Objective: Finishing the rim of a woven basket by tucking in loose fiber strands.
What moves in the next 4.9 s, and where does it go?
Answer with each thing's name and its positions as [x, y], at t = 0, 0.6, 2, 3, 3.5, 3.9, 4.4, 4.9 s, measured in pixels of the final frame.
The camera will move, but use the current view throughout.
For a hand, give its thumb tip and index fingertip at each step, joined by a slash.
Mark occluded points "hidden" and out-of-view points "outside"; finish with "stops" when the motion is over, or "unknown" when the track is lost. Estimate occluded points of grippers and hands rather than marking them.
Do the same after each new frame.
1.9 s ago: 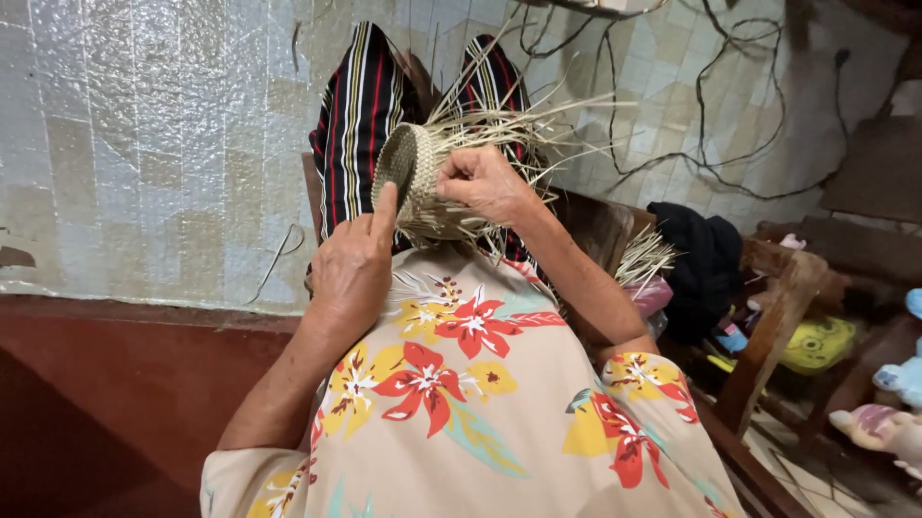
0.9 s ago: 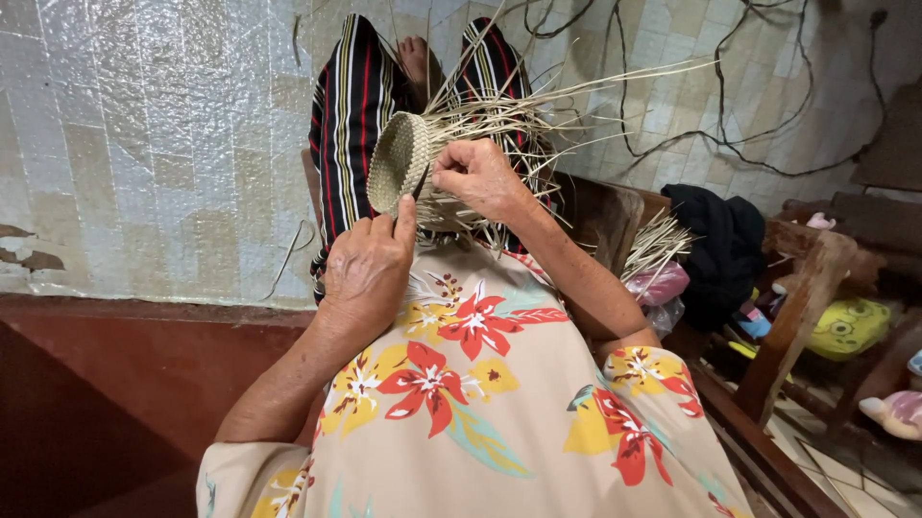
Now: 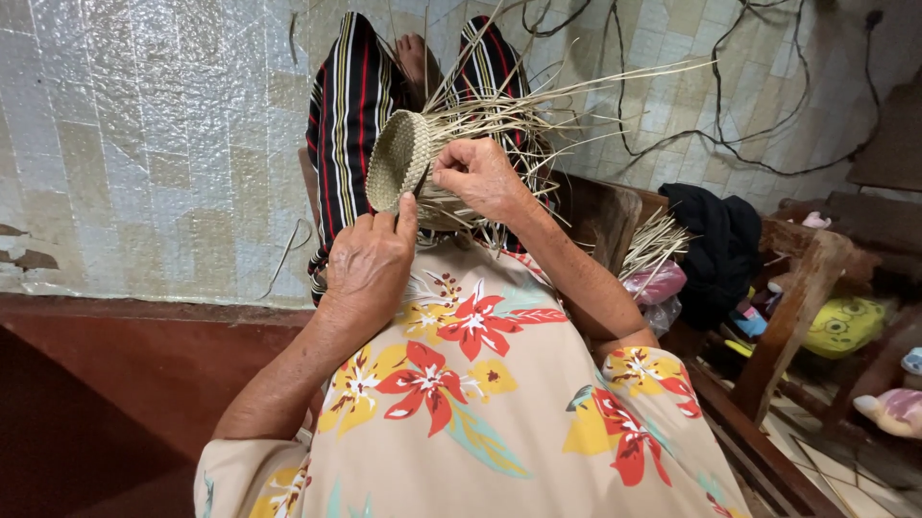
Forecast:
small dark knife: [419, 184] [421, 195] [374, 180] [396, 179] [411, 181] [418, 181] [396, 186] [373, 192]
left hand: [393, 237]/[407, 198] [404, 223]/[403, 202] [404, 205]/[391, 175] [373, 233]/[383, 192] [382, 237]/[397, 195] [391, 236]/[404, 197] [396, 231]/[405, 195] [394, 219]/[374, 168]
right hand: [432, 177]/[431, 173] [429, 186]/[430, 190] [426, 182]/[427, 183] [420, 181]/[417, 173] [424, 180]/[423, 168] [426, 181]/[424, 170] [419, 192]/[413, 188] [472, 119]/[467, 153]

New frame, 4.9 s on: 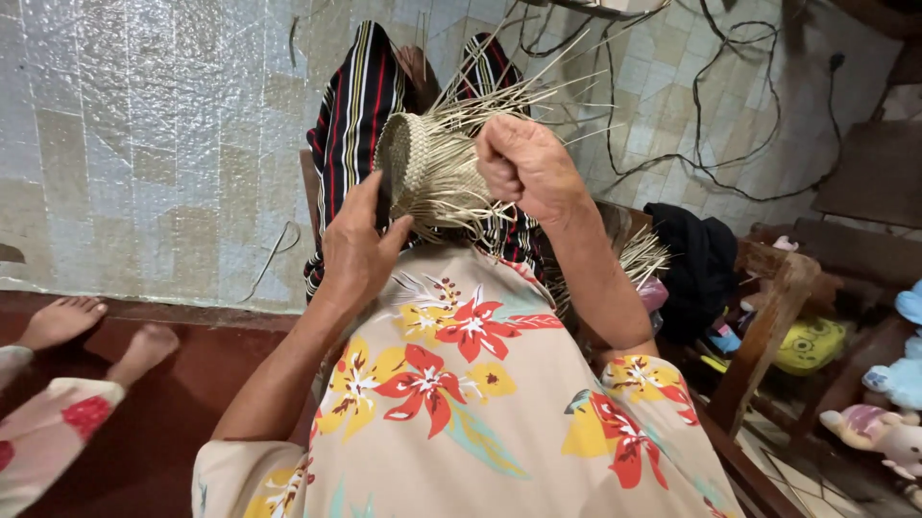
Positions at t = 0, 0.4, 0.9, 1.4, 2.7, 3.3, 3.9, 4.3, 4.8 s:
small dark knife: [385, 194] [378, 191] [398, 190] [422, 170] hidden [377, 188] [377, 192] [387, 182] [398, 177]
left hand: [403, 221]/[387, 170] [404, 206]/[394, 171] [415, 208]/[408, 177] [389, 225]/[405, 178] [401, 226]/[414, 191] [407, 210]/[398, 173] [407, 215]/[403, 183] [409, 216]/[406, 189] [391, 226]/[384, 170]
right hand: [490, 128]/[483, 161] [458, 178]/[456, 175] [430, 183]/[445, 198] [439, 182]/[438, 179] [444, 182]/[441, 180] [468, 172]/[459, 178] [458, 186]/[456, 185] [439, 202]/[438, 201] [442, 187]/[440, 183]

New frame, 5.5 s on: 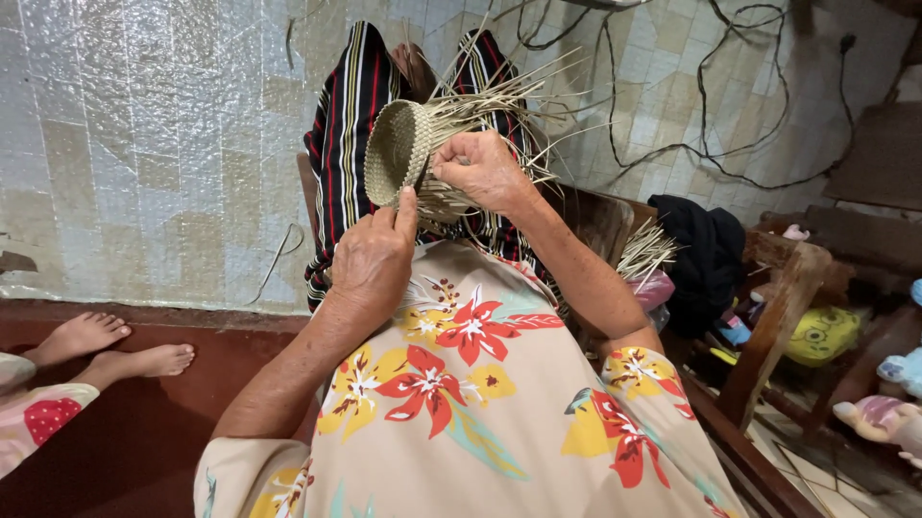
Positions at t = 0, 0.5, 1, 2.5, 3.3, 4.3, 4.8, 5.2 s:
small woven straw basket: [419, 158] [422, 157] [417, 153] [420, 177] [420, 172] [419, 163] stops
small dark knife: [421, 177] [428, 176] hidden [371, 187] [384, 181] [420, 178] [428, 180] [407, 189]
left hand: [394, 232]/[408, 190] [408, 218]/[414, 191] [397, 217]/[406, 181] [408, 214]/[396, 192] [411, 214]/[396, 184] [395, 234]/[406, 190] [404, 228]/[415, 189] [407, 211]/[410, 190]
right hand: [432, 168]/[430, 162] [436, 175]/[433, 171] [449, 168]/[442, 163] [451, 178]/[448, 187] [438, 193]/[439, 196] [431, 179]/[437, 179] [434, 183]/[435, 181] [431, 192]/[428, 195]

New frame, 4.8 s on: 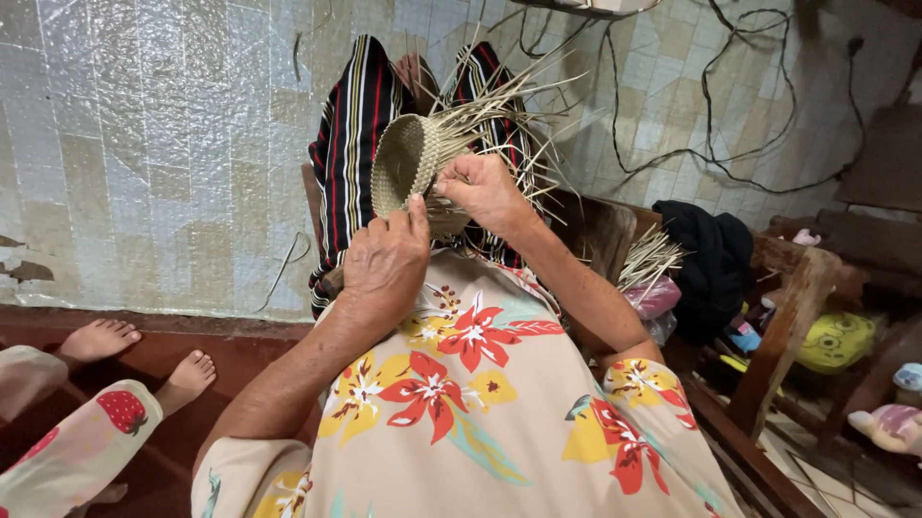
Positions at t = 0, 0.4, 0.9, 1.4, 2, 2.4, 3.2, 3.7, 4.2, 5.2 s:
small woven straw basket: [422, 171] [425, 170] [432, 183] [438, 266] [433, 208] [430, 210] [406, 185] [422, 185] [410, 203] [417, 209]
small dark knife: [428, 187] [407, 196] [377, 210] [376, 298] [342, 247] [367, 230] [325, 201] [309, 180] [317, 224] [371, 207]
left hand: [405, 234]/[415, 196] [408, 218]/[411, 197] [386, 232]/[374, 179] [380, 257]/[381, 234] [383, 251]/[378, 220] [413, 241]/[402, 219] [368, 213]/[364, 190] [374, 208]/[358, 194] [358, 245]/[349, 228] [399, 233]/[392, 208]
right hand: [435, 190]/[435, 187] [431, 198]/[428, 201] [496, 32]/[498, 48] outside [470, 134]/[455, 122] [460, 156]/[447, 153] [424, 215]/[427, 143] [588, 181]/[566, 142] [463, 176]/[453, 133] [454, 218]/[448, 204]

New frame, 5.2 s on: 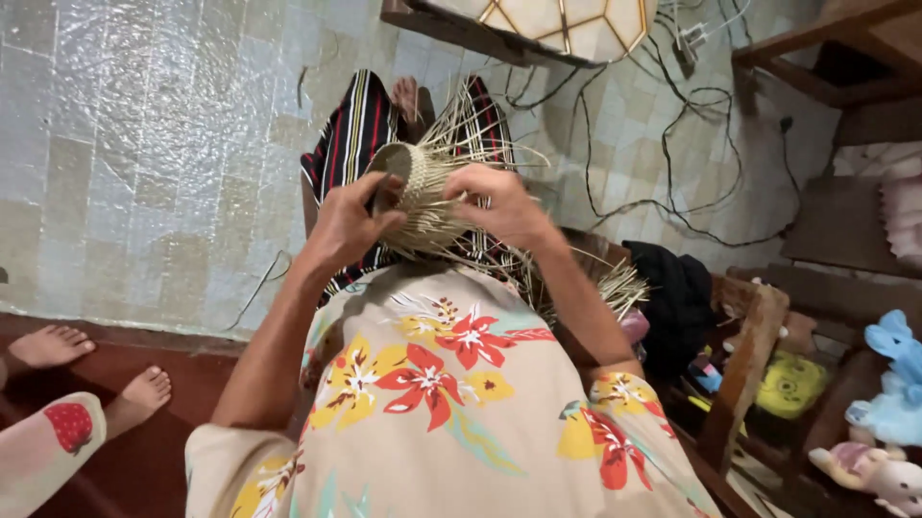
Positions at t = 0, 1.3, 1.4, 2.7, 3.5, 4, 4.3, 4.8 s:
small woven straw basket: [421, 197] [421, 187] [421, 182] stops
small dark knife: [377, 194] [385, 188] [380, 185] [416, 189] [420, 188] [402, 176] [372, 178] [372, 178]
left hand: [401, 222]/[397, 196] [402, 211]/[406, 191] [406, 210]/[401, 183] [381, 237]/[402, 199] [389, 236]/[405, 202] [383, 233]/[396, 196] [394, 212]/[381, 180] [400, 208]/[395, 180]
right hand: [454, 206]/[450, 191] [429, 200]/[430, 197] [426, 201]/[428, 198] [425, 189]/[425, 183] [425, 190]/[424, 184] [438, 177]/[433, 168] [469, 159]/[460, 153] [470, 177]/[465, 173]

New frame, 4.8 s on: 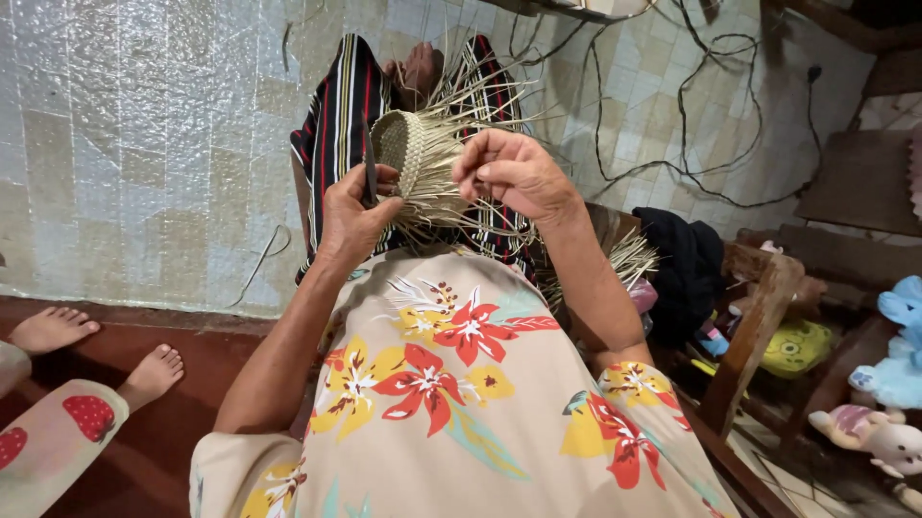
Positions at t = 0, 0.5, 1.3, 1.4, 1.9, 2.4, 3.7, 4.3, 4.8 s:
small dark knife: [369, 168] [373, 167] [381, 159] [383, 161] [414, 170] [418, 174] [364, 163] [380, 157] [416, 170]
left hand: [400, 199]/[394, 170] [403, 195]/[397, 166] [390, 205]/[377, 155] [371, 217]/[370, 158] [384, 227]/[402, 180] [386, 231]/[405, 187] [399, 192]/[391, 160] [399, 193]/[389, 162] [381, 224]/[400, 182]
right hand: [476, 170]/[470, 165] [447, 172]/[449, 179] [432, 185]/[428, 176] [428, 188]/[425, 177] [428, 171]/[425, 163] [429, 169]/[427, 161] [448, 162]/[456, 177] [426, 186]/[427, 187] [425, 173]/[426, 168]

